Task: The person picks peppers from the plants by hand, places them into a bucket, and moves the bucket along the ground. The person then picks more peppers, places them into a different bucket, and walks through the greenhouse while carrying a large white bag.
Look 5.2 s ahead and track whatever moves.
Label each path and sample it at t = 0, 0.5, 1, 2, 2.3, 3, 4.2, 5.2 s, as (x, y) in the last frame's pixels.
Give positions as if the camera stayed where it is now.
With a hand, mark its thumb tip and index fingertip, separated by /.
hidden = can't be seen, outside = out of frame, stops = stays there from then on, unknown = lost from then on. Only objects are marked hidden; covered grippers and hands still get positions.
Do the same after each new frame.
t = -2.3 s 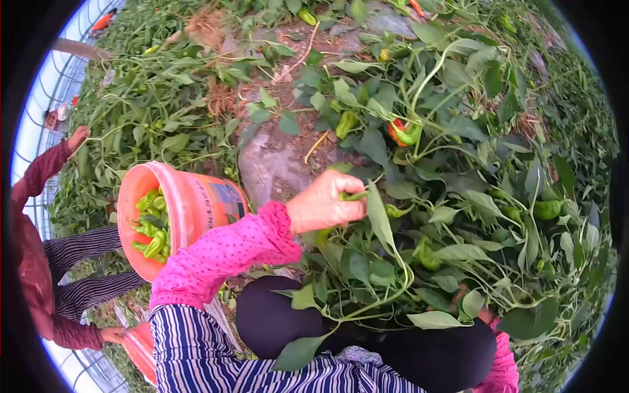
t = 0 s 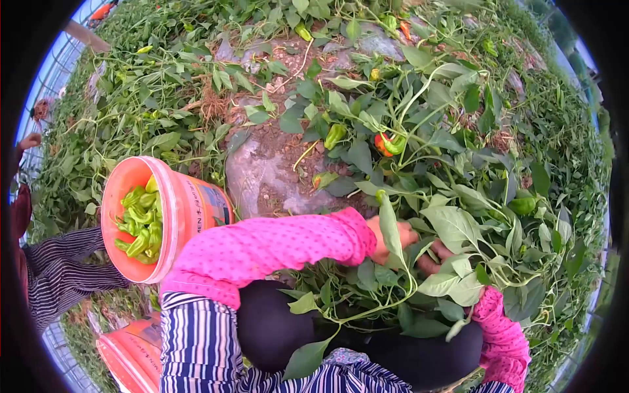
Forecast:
uprooted plant with a red pepper: (432, 138) (432, 138) (432, 138) (432, 138) (410, 107) (395, 113) (394, 136) (408, 132)
leafy pepper plant: (462, 241) (435, 194) (430, 192) (369, 231) stops
small green pepper: hidden hidden hidden (193, 152) (127, 183) hidden hidden hidden
bunch of pale green peppers: (335, 136) (335, 136) (335, 136) (335, 136) (335, 136) (328, 112) (351, 109) (347, 149)
left hand: (399, 265)/(409, 244) (414, 274)/(424, 261) (397, 237)/(407, 221) (202, 162)/(209, 158) (121, 183)/(116, 169) (329, 150)/(329, 146) (302, 178)/(306, 167) (352, 154)/(343, 150)
right hand: (417, 264)/(420, 244) (412, 278)/(413, 236) (401, 253)/(402, 239) (409, 156)/(414, 135) (372, 102)/(378, 95) (391, 138)/(393, 136) (353, 131)/(355, 124) (363, 156)/(367, 142)

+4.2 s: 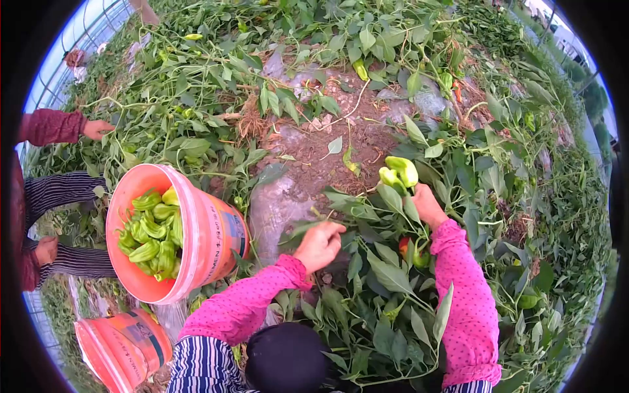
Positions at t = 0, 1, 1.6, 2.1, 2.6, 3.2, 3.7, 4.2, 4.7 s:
uprooted plant with a red pepper: (432, 211) (448, 211) (452, 213) (458, 224) (459, 221) (451, 208) (466, 242) stops
bunch of pale green peppers: (398, 174) (388, 219) (371, 235) (368, 239) (365, 262) (360, 296) (336, 298) (325, 294) (290, 319)
left hand: (337, 240)/(344, 228) (394, 229)/(385, 221) (390, 218)/(391, 208) (365, 158)/(351, 162) (386, 245)/(393, 228) (389, 275)/(384, 277) (368, 270)/(366, 262) (351, 266)/(344, 254) (327, 297)/(316, 304)
right hand: (396, 199)/(398, 190) (398, 225)/(405, 212) (403, 229)/(414, 220) (394, 241)/(407, 232) (393, 240)/(404, 232) (404, 231)/(406, 226) (342, 255)/(339, 229) (347, 265)/(348, 271) (378, 267)/(386, 259)

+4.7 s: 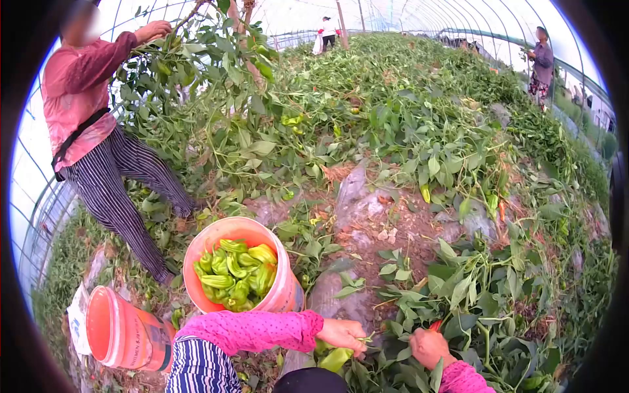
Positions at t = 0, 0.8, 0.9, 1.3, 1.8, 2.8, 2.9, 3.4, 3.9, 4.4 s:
bunch of pale green peppers: (334, 359) (350, 361) (351, 363) (352, 363) (349, 362) (215, 286) stops
left hand: (367, 350)/(355, 356) (382, 352)/(370, 358) (384, 353)/(372, 359) (383, 352)/(374, 356) (381, 349)/(371, 356) (292, 283)/(289, 251) (304, 289)/(305, 260) (302, 291)/(301, 276) stops
right hand: (408, 343)/(415, 340) (376, 342)/(382, 336) (381, 339)/(381, 333) (387, 336)/(382, 336) (382, 342)/(384, 351) (417, 312)/(434, 288) (420, 322)/(435, 301) (408, 316)/(413, 301) (542, 345)/(555, 337) (483, 377)/(503, 366)

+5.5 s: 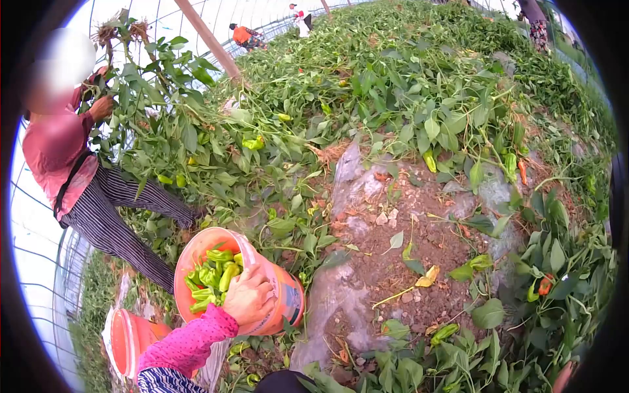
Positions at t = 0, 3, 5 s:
orange bucket of green peppers: (239, 284) (224, 284) (224, 284)

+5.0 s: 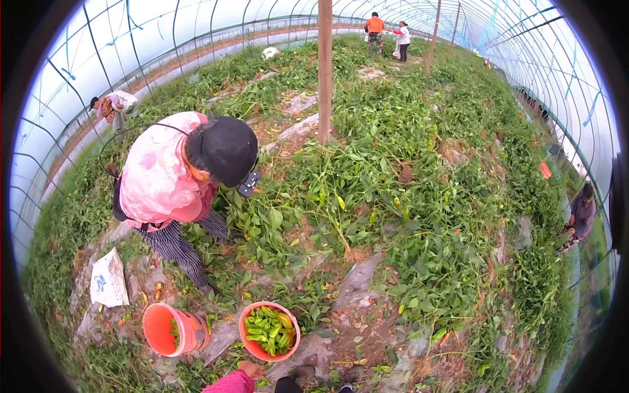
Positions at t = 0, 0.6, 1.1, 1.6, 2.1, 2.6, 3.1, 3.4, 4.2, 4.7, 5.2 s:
orange bucket of green peppers: (269, 331) (269, 331) (269, 331) (269, 331) (270, 332) (272, 310) (309, 282) (324, 263) stops
uprooted leafy pepper plant: hidden hidden hidden hidden hidden (423, 293) (423, 293) (423, 293) (427, 306) (434, 303) (444, 318)

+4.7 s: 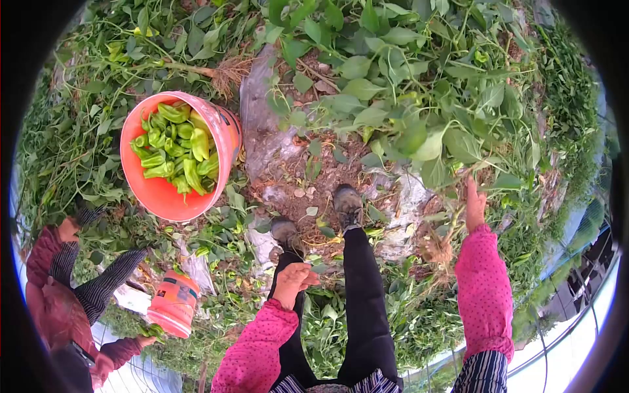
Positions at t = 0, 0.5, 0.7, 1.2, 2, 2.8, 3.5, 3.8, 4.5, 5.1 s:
uprooted leafy pepper plant: (432, 138) (457, 197) (455, 203) (455, 215) (427, 228) (409, 215) (427, 231) (428, 231) (412, 239) (436, 225)
handful of long green peppers: hidden (424, 146) (424, 146) (427, 156) (319, 224) (351, 267) (377, 245) (386, 237) (360, 221) (320, 196)
left hand: (305, 269)/(308, 266) (398, 212)/(404, 204) (403, 179)/(404, 168) (428, 154)/(417, 134) (320, 200)/(320, 201) (339, 248)/(334, 259) (402, 248)/(407, 240) (398, 262)/(400, 256) (385, 290)/(387, 282) (305, 175)/(299, 162)
right hand: (467, 178)/(463, 187) (451, 261)/(455, 261) (443, 271)/(449, 269) (437, 282)/(445, 275) (415, 300)/(421, 294) (414, 217)/(421, 211) (400, 267)/(399, 257) (399, 267)/(400, 254) (411, 275)/(393, 279) (420, 264)/(421, 252)

